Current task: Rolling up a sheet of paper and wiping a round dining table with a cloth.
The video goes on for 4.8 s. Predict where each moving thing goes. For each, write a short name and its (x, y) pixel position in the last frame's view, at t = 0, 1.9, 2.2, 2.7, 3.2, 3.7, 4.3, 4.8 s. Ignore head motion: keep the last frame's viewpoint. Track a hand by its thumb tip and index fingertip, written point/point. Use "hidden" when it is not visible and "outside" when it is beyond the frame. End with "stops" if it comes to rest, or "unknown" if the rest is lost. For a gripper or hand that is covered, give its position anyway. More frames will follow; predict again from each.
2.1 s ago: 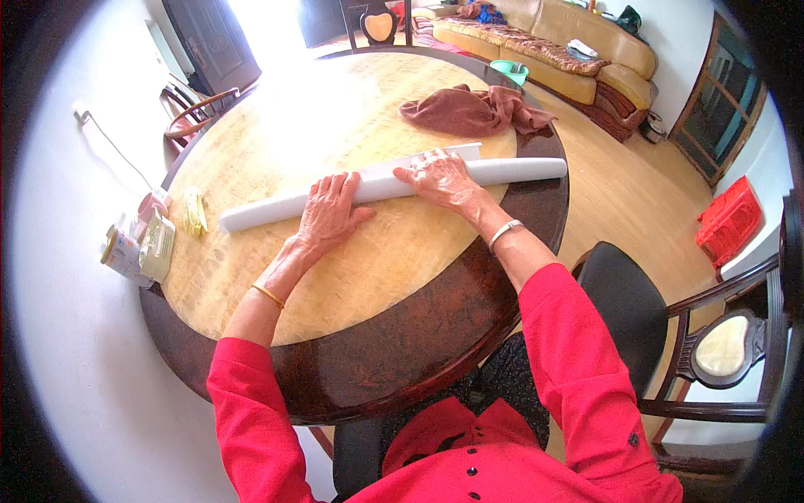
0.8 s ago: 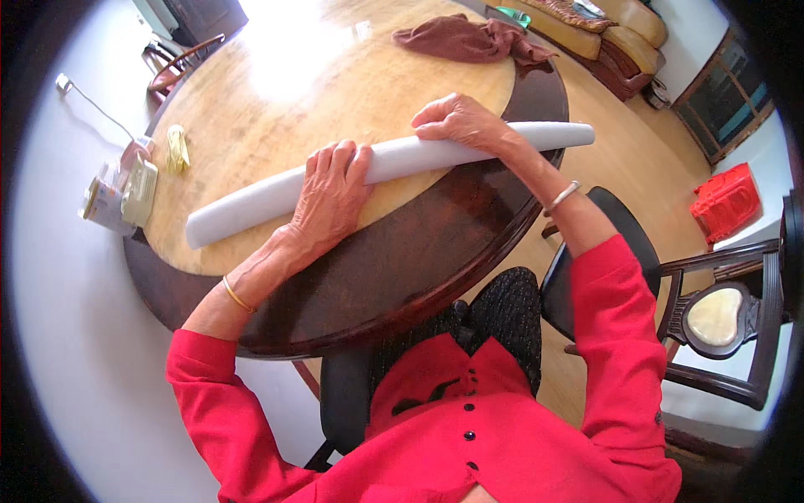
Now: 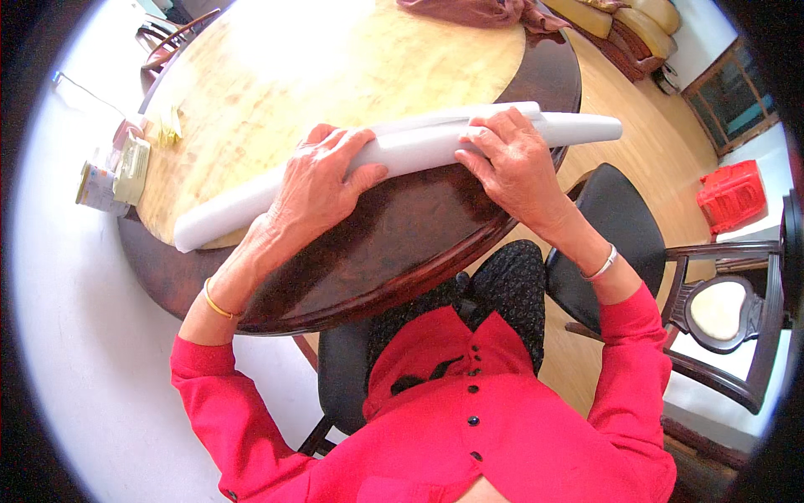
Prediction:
white paper roll: (408, 145) hidden hidden hidden hidden hidden (424, 69) (88, 275)

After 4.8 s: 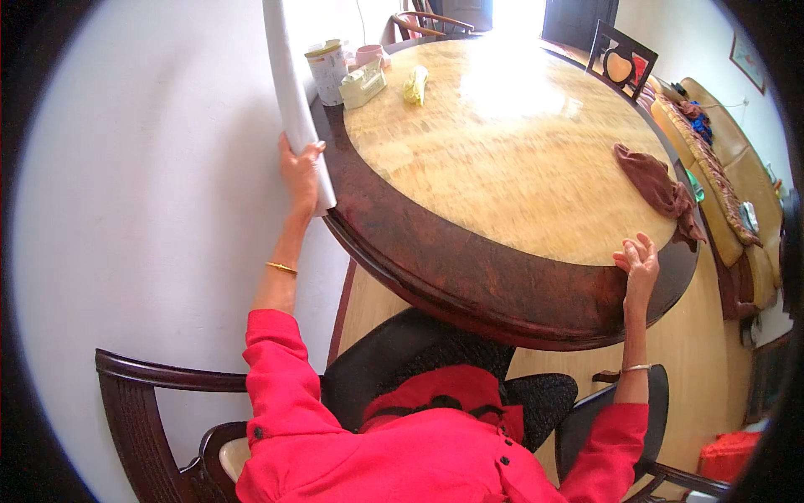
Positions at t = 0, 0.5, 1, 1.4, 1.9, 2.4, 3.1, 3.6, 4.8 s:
white paper roll: (294, 103) (300, 145) (306, 141) (299, 127) (313, 110) (306, 120) stops
brown cloth: (660, 189) (660, 189) (660, 189) (660, 189) (660, 189) (660, 189) (692, 209) (688, 240) (410, 195)
left hand: (320, 143)/(297, 130) (314, 176)/(301, 170) (309, 162)/(296, 161) (290, 152)/(281, 142) (307, 133)/(298, 128) (351, 99)/(345, 90) (673, 205)/(684, 174) (690, 271)/(693, 272) (399, 214)/(404, 199)
right hand: (630, 242)/(636, 233) (626, 246)/(630, 236) (628, 250)/(630, 239) (627, 252)/(629, 243) (627, 255)/(627, 249) (628, 253)/(625, 249) (591, 261)/(595, 266) (580, 274)/(583, 273) (608, 264)/(611, 265)

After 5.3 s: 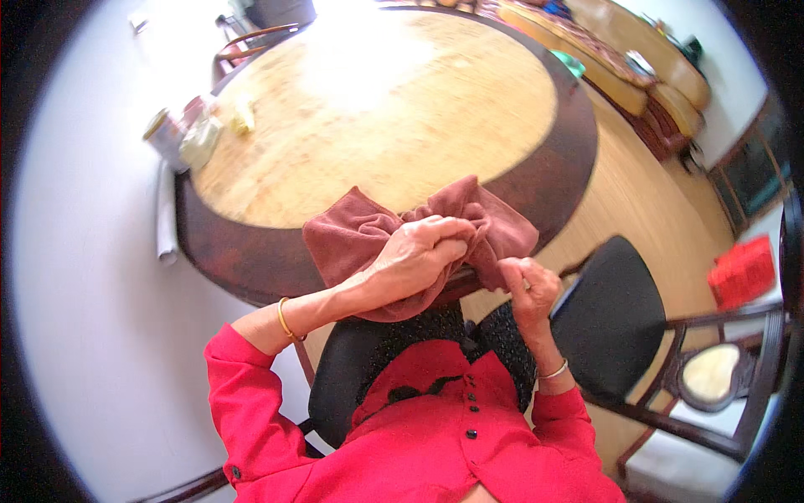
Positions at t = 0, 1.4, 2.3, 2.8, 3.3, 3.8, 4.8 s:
brown cloth: (421, 239) (630, 358) (648, 355) (628, 250) (574, 327) (617, 377) (632, 296)
left hand: (464, 243)/(471, 237) (507, 230)/(529, 215) (513, 243)/(537, 234) (510, 263)/(535, 248) (510, 250)/(530, 239) (514, 250)/(539, 241) (519, 255)/(542, 240)
right hand: (501, 263)/(504, 260) (625, 361)/(632, 357) (635, 363)/(643, 365) (615, 253)/(625, 247) (563, 335)/(573, 320) (598, 408)/(607, 415) (632, 336)/(646, 325)

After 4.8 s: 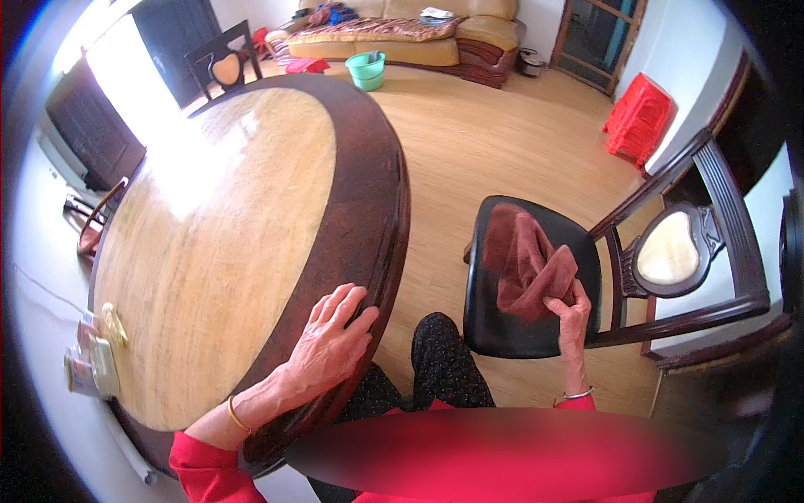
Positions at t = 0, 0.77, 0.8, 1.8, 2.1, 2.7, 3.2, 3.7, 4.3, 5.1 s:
brown cloth: (528, 264) (518, 255) (516, 251) (202, 305) (245, 286) (173, 245) (214, 219) (218, 318) (158, 387) (242, 289)
left hand: (365, 338)/(375, 310) (371, 347)/(376, 321) (375, 344)/(379, 319) (214, 317)/(175, 285) (244, 271)/(217, 239) (167, 222)/(160, 217) (224, 203)/(221, 199) (222, 307)/(217, 308) (122, 361)/(114, 339) (226, 261)/(238, 239)
right hand: (553, 299)/(563, 275) (508, 292)/(527, 268) (509, 290)/(524, 266) (258, 194)/(262, 175) (327, 190)/(336, 162) (335, 201)/(338, 175) (332, 198)/(338, 171) (328, 192)/(339, 170) (332, 190)/(341, 167) (331, 194)/(340, 173)

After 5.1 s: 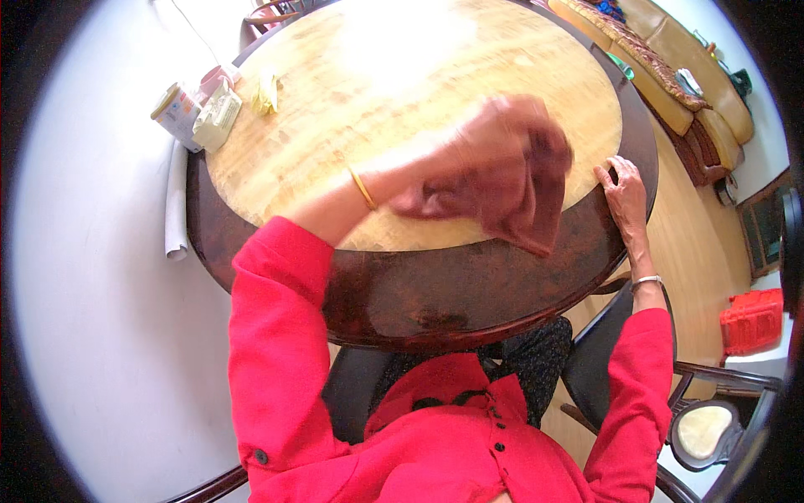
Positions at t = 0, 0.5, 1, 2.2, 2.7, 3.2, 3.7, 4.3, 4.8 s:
brown cloth: (509, 176) (418, 92) (530, 138) (374, 90) (562, 112) (477, 49) (349, 61) (482, 165) (300, 192)
left hand: (518, 140)/(549, 137) (444, 77)/(411, 52) (543, 142)/(554, 139) (391, 70)/(373, 49) (590, 118)/(594, 83) (447, 63)/(460, 54) (370, 63)/(363, 54) (399, 209)/(420, 196) (311, 218)/(325, 187)

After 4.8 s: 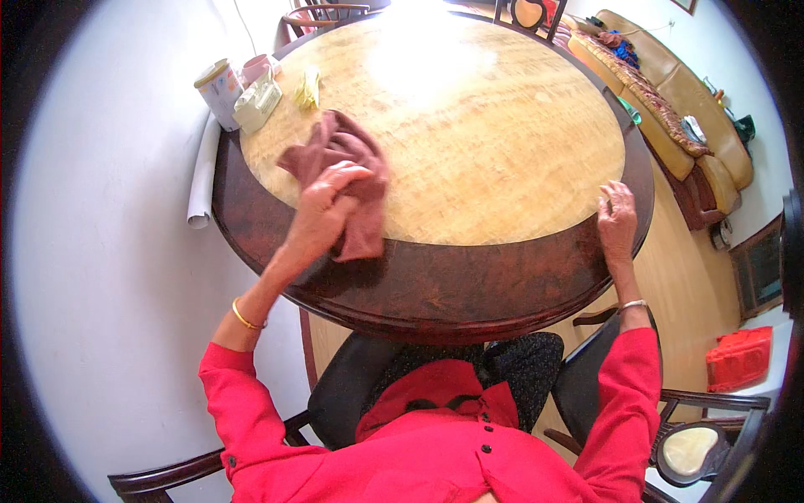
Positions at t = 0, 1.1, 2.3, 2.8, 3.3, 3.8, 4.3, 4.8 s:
brown cloth: (342, 176) (604, 185) (397, 201) (345, 161) (352, 184) (373, 203) (567, 182) (626, 174)
left hand: (347, 201)/(365, 175) (365, 261)/(368, 247) (408, 282)/(409, 272) (433, 290)/(431, 281) (423, 276)/(421, 262) (254, 242)/(243, 221) (256, 237)/(255, 226) (255, 256)/(235, 252)
right hand: (600, 199)/(602, 186) (605, 190)/(598, 179) (420, 240)/(396, 196) (338, 171)/(328, 147) (351, 206)/(333, 190) (399, 235)/(375, 217) (570, 190)/(571, 173) (628, 177)/(626, 166)

